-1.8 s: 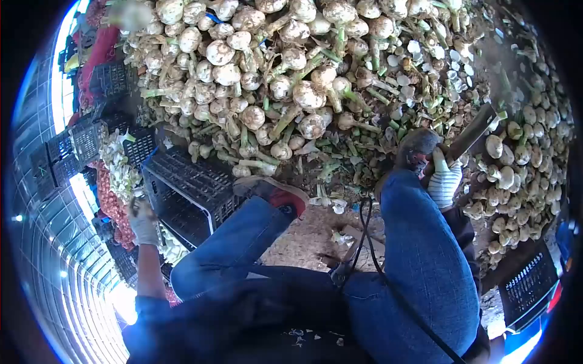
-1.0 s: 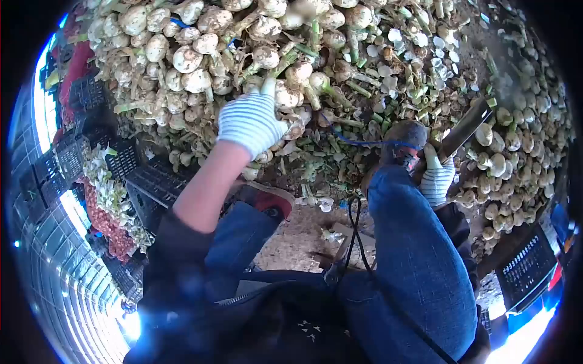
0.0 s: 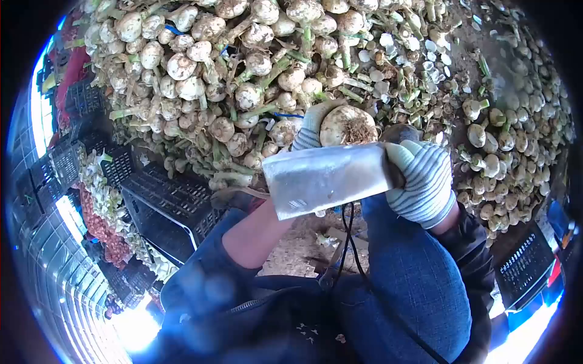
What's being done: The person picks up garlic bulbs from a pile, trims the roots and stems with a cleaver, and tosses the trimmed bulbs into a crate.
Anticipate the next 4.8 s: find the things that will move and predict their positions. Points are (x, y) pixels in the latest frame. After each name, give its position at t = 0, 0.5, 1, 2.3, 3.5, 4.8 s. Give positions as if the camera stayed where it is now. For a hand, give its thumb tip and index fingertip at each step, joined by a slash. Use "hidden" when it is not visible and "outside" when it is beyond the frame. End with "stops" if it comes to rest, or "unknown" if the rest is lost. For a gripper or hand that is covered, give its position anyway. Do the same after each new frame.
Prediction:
steel cleaver: (328, 178) (328, 196) (390, 102) (450, 105) (440, 137) (327, 175)
large garlic bulb with green stem: (348, 129) (352, 133) (358, 182) (328, 135) hidden hidden
garlic bulb with green stem: hidden hidden hidden hidden (311, 10) (342, 133)
left hand: (353, 139)/(339, 97) (366, 154)/(340, 100) (374, 210)/(361, 150) (355, 171)/(349, 121) (351, 40)/(328, 0) (318, 122)/(360, 113)
right hand: (388, 164)/(391, 161) (390, 175)/(396, 172) (414, 138)/(414, 130) (400, 146)/(396, 135) (413, 162)/(413, 156) (384, 169)/(389, 160)

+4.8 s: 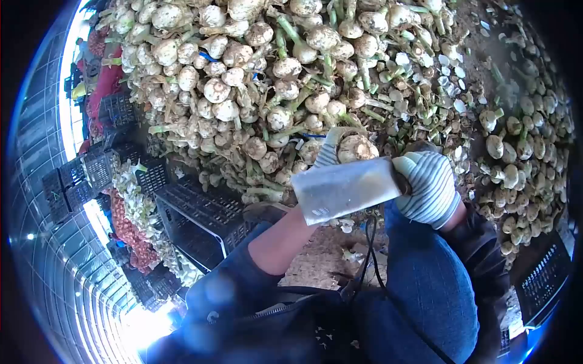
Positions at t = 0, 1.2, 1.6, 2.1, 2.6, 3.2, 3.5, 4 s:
steel cleaver: (346, 189) (428, 161) (409, 125) (444, 144) (455, 137) (447, 134) (455, 118) (418, 113)
garlic bulb with green stem: (357, 152) (355, 158) (344, 157) hidden hidden hidden hidden hidden
garlic bulb with loose skin: hidden hidden hidden hidden hidden hidden (347, 84) (358, 153)
left hand: (336, 143)/(372, 133) (343, 158)/(352, 130) (362, 182)/(346, 131) (325, 136)/(318, 126) (337, 89)/(335, 69) (329, 72)/(322, 58) (358, 131)/(340, 97) (382, 181)/(358, 127)
right hand: (398, 183)/(401, 175) (423, 173)/(420, 168) (393, 156)/(391, 137) (423, 175)/(420, 171) (427, 169)/(428, 168) (422, 169)/(424, 167) (429, 156)/(417, 150) (406, 157)/(406, 142)

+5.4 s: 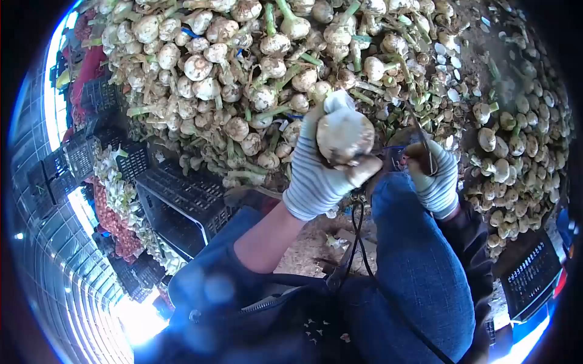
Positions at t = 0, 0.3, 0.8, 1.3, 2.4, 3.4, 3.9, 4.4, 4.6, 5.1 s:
steel cleaver: (422, 138) (414, 116) (409, 152) hidden (447, 111) (360, 165) (350, 184) (461, 139) (381, 180) (358, 197)
garlic bulb with loose skin: (345, 136) (341, 142) (332, 155) (525, 133) hidden hidden hidden hidden hidden hidden
dirt-speckled garlic bulb: hidden hidden hidden hidden (363, 122) (376, 112) (380, 129) (390, 159) (385, 134) (387, 135)
left hand: (373, 166)/(338, 111) (360, 169)/(347, 127) (344, 181)/(335, 117) (480, 169)/(484, 113) (384, 141)/(372, 100) (385, 113)/(385, 87) (397, 138)/(376, 101) (397, 179)/(395, 129) (389, 151)/(382, 113) (402, 148)/(379, 107)
right hand: (413, 161)/(407, 151) (400, 158)/(394, 148) (404, 165)/(403, 160) (409, 160)/(406, 155) (413, 148)/(413, 141) (420, 153)/(423, 148) (407, 162)/(417, 162) (454, 152)/(452, 147) (416, 172)/(421, 164) (405, 184)/(416, 171)

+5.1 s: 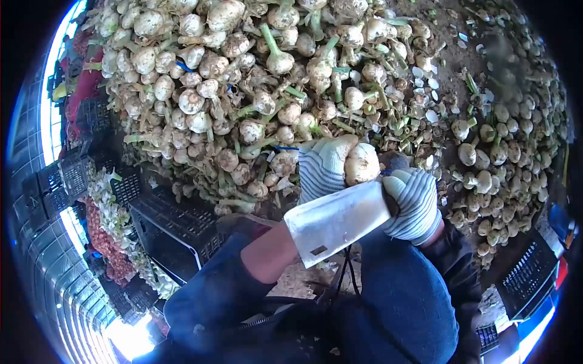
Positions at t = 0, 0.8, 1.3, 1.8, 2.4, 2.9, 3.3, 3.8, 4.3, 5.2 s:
steel cleaver: (338, 222) (428, 136) (411, 148) (420, 146) (381, 160) (481, 137) (449, 134) (415, 115) (424, 109) (340, 223)
dirt-speckled garlic bulb: (362, 165) (362, 189) (324, 155) (327, 169) (320, 183) (439, 140) hidden hidden hidden hidden
garlic bulb with long green stem: (319, 69) (319, 69) (319, 69) (319, 69) (319, 69) (319, 69) (317, 64) (389, 173) (361, 171) (352, 179)
left hand: (377, 175)/(353, 140) (371, 197)/(355, 161) (352, 178)/(323, 131) (354, 195)/(345, 143) (344, 214)/(332, 158) (353, 174)/(352, 135) (337, 83)/(332, 58) (376, 203)/(380, 172) (378, 200)/(367, 146) (358, 180)/(361, 167)
right hand: (382, 207)/(391, 195) (433, 165)/(431, 159) (387, 180)/(385, 173) (380, 184)/(380, 177) (394, 190)/(395, 185) (461, 151)/(448, 153) (422, 156)/(416, 162) (399, 167)/(388, 156) (391, 165)/(388, 156) (383, 202)/(389, 195)

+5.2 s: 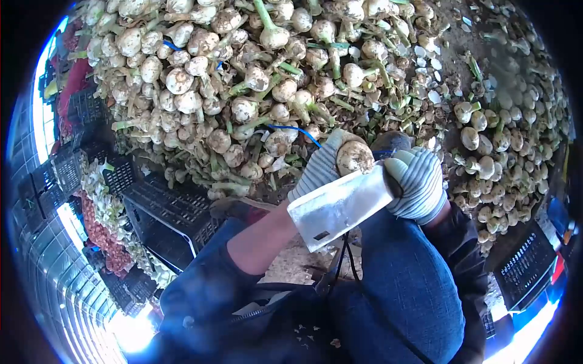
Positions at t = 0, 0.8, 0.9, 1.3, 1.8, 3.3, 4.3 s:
steel cleaver: (341, 207) (420, 129) (427, 120) (406, 129) (502, 139) (408, 167) (334, 201)
garlic bulb with long green stem: (354, 158) (332, 129) (337, 137) (336, 142) (454, 115) hidden hidden
garlic bulb with short green stem: hidden hidden hidden hidden hidden (319, 168) (353, 147)
left hand: (360, 159)/(364, 146) (358, 151)/(319, 101) (360, 161)/(325, 108) (359, 171)/(331, 109) (373, 137)/(355, 104) (322, 201)/(342, 145) (373, 163)/(354, 120)
right hand: (387, 184)/(394, 176) (396, 168)/(392, 160) (394, 163)/(389, 155) (391, 160)/(386, 154) (474, 135)/(465, 134) (420, 186)/(417, 178) (394, 184)/(389, 166)

